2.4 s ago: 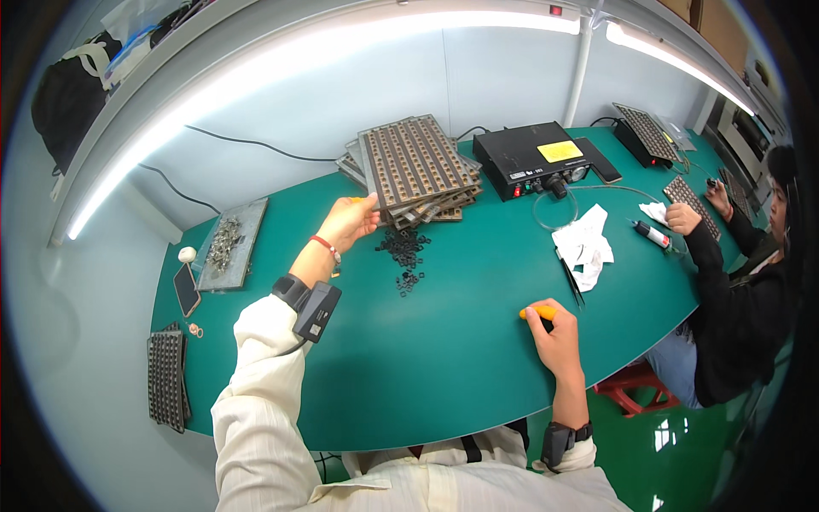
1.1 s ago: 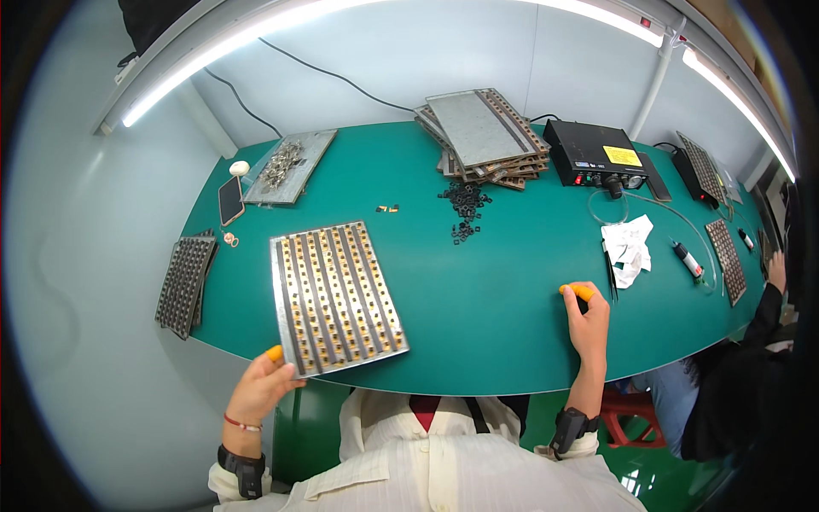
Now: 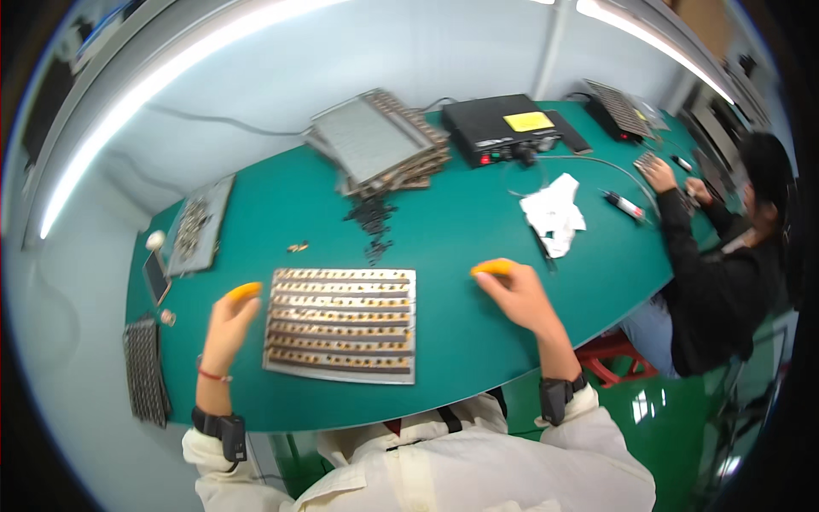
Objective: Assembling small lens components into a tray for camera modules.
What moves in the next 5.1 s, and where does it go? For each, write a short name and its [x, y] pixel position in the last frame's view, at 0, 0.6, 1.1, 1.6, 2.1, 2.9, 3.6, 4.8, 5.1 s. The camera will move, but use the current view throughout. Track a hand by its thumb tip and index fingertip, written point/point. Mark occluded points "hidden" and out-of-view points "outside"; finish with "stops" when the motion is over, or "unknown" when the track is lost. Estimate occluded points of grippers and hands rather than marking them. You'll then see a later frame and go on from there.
metal tray with rows of gold camera modules: [340, 325] [380, 332] [397, 338] stops
left hand: [261, 305]/[264, 290] [288, 330]/[286, 310] [303, 296]/[308, 284] [296, 289]/[303, 284] [286, 281]/[294, 278] [324, 280]/[324, 273] [342, 275]/[339, 269] [316, 293]/[312, 286] [319, 310]/[317, 302]
right hand: [478, 278]/[476, 273] [421, 275]/[427, 249] [435, 252]/[447, 244] [406, 223]/[404, 215] [377, 232]/[379, 220] [397, 243]/[393, 230] [387, 267]/[388, 255] [385, 264]/[384, 255] [388, 256]/[388, 247]

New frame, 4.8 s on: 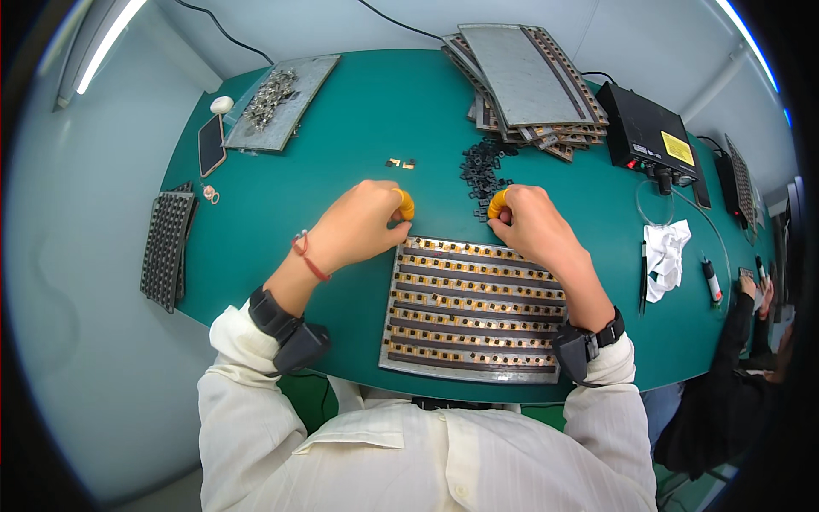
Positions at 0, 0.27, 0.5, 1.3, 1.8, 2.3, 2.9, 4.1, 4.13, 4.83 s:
small black square lens component: hidden hidden hidden hidden hidden hidden [491, 220] [559, 255] [560, 257] hidden
left hand: [406, 226]/[404, 215] [402, 245]/[402, 235] [404, 246]/[398, 241] [407, 274]/[375, 280] [444, 224]/[440, 210] [457, 216]/[454, 207] [456, 217]/[443, 209] [418, 261]/[386, 259] [414, 262]/[381, 262] [464, 218]/[451, 205]
right hand: [496, 223]/[497, 212] [504, 217]/[507, 207] [552, 235]/[555, 225] [558, 277]/[571, 286] [561, 280]/[576, 289] [487, 224]/[504, 218] [514, 214]/[519, 207] [563, 255]/[567, 246] [565, 260]/[568, 251] [543, 265]/[565, 285]

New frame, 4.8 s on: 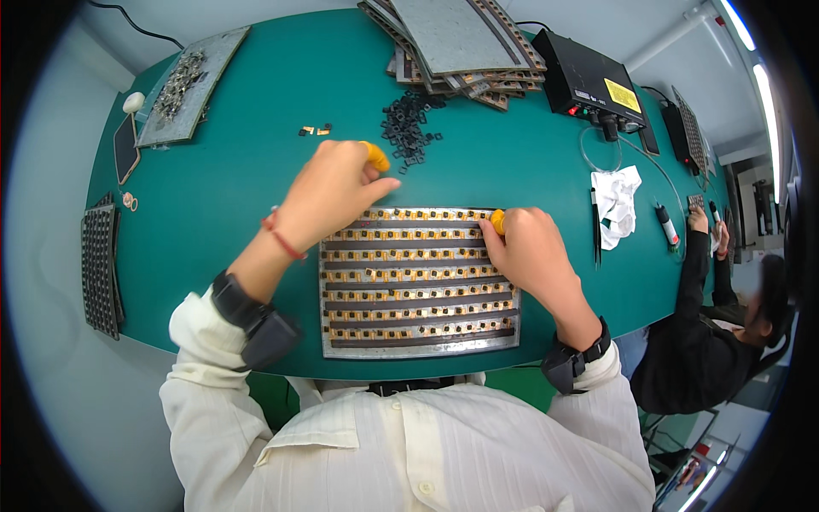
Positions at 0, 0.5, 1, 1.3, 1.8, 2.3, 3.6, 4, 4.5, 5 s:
small black square lens component: hidden hidden [428, 175] [427, 174] [434, 176] [484, 213] hidden hidden hidden hidden
left hand: [392, 180]/[377, 168] [377, 180]/[364, 177] [370, 179]/[365, 165] [372, 178]/[362, 168] [355, 214]/[353, 204] [361, 239]/[315, 248] [361, 171]/[359, 156] [377, 173]/[368, 165] [370, 216]/[365, 207] [379, 234]/[331, 242]
right hand: [485, 222]/[512, 240] [466, 179]/[466, 166] [442, 179]/[441, 168] [435, 177]/[438, 165] [442, 182]/[448, 171] [488, 218]/[491, 210] [426, 173]/[425, 162] [419, 178]/[431, 170] [439, 184]/[444, 174] [476, 218]/[480, 212]

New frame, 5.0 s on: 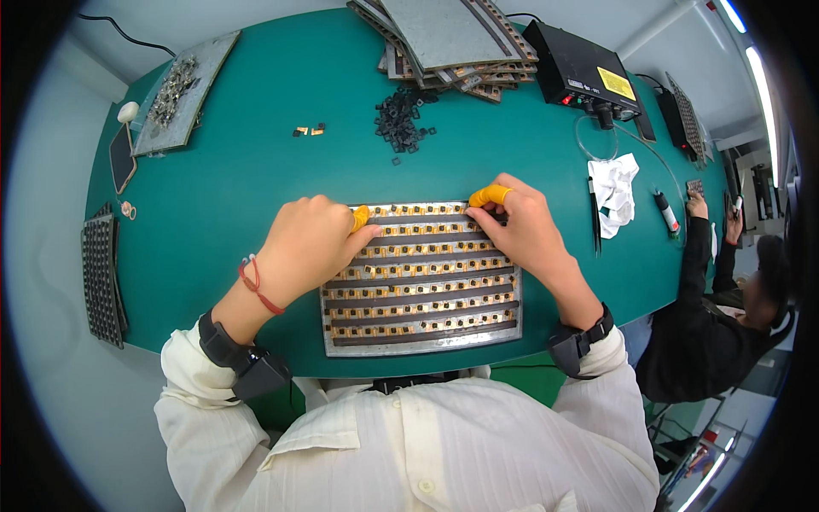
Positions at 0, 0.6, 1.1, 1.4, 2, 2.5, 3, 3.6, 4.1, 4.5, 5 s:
small black square lens component: hidden hidden hidden [428, 174] [428, 174] [426, 178] [470, 203] hidden hidden hidden hidden
left hand: [377, 232]/[329, 242] [392, 176]/[378, 166] [395, 180]/[381, 176] [377, 168]/[367, 165] [384, 177]/[376, 166] [366, 184]/[361, 174] [383, 225]/[362, 224] [391, 202]/[372, 189] [389, 173]/[373, 165] [361, 164]/[354, 156] [373, 173]/[365, 156]
right hand: [473, 212]/[477, 205] [463, 202]/[482, 201] [428, 163]/[436, 153] [450, 173]/[451, 160] [443, 172]/[447, 163] [429, 181]/[439, 172] [476, 205]/[479, 194] [453, 224]/[475, 233] [442, 178]/[451, 173] [427, 169]/[434, 164] [450, 168]/[455, 162]

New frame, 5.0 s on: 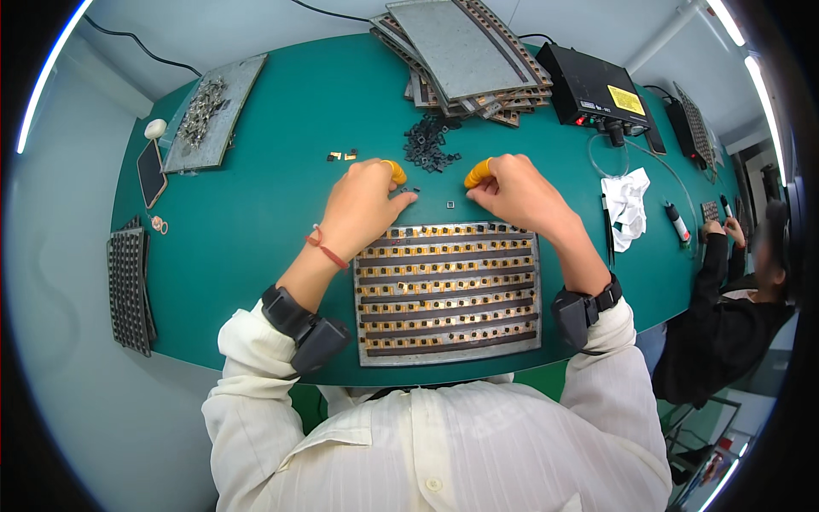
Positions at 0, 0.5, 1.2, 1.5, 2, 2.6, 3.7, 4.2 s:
small black square lens component: [450, 205] [447, 203] [450, 201] [446, 199] [465, 229] hidden hidden hidden
left hand: [402, 196]/[394, 180] [393, 203]/[387, 185] [399, 213]/[392, 204] [422, 234]/[423, 224] [429, 256]/[394, 260] [414, 195]/[406, 182] [399, 201]/[387, 198] [434, 235]/[430, 228]
right hand: [474, 191]/[478, 185] [455, 206]/[461, 198] [453, 203]/[458, 192] [454, 201]/[457, 192] [472, 235]/[475, 227] [463, 227]/[483, 219] [443, 203]/[450, 193] [453, 204]/[455, 192]

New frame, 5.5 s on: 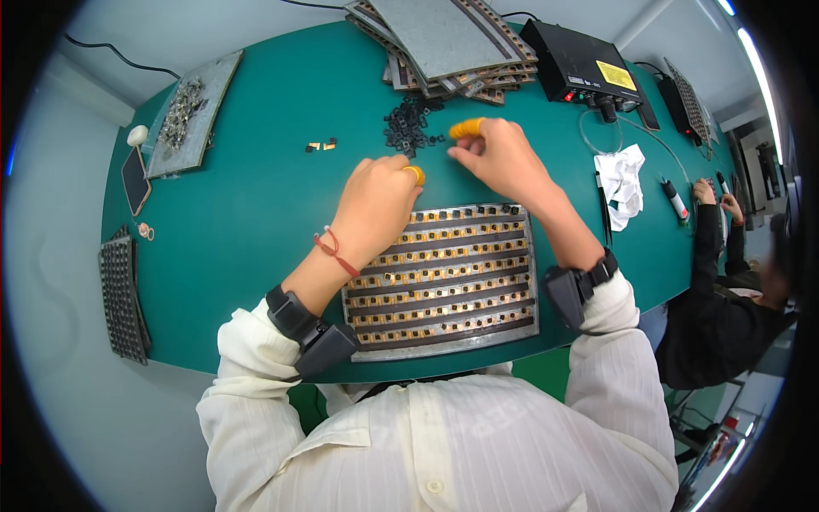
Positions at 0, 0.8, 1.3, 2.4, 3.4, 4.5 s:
left hand: [416, 189]/[410, 179] [397, 190]/[386, 184] [431, 219]/[426, 210] [449, 240]/[418, 245] [400, 190]/[382, 173] [389, 189]/[380, 180]
right hand: [452, 153]/[460, 147] [466, 160]/[471, 151] [452, 169]/[457, 160] [509, 244]/[539, 257] [478, 191]/[482, 181] [460, 180]/[462, 170]

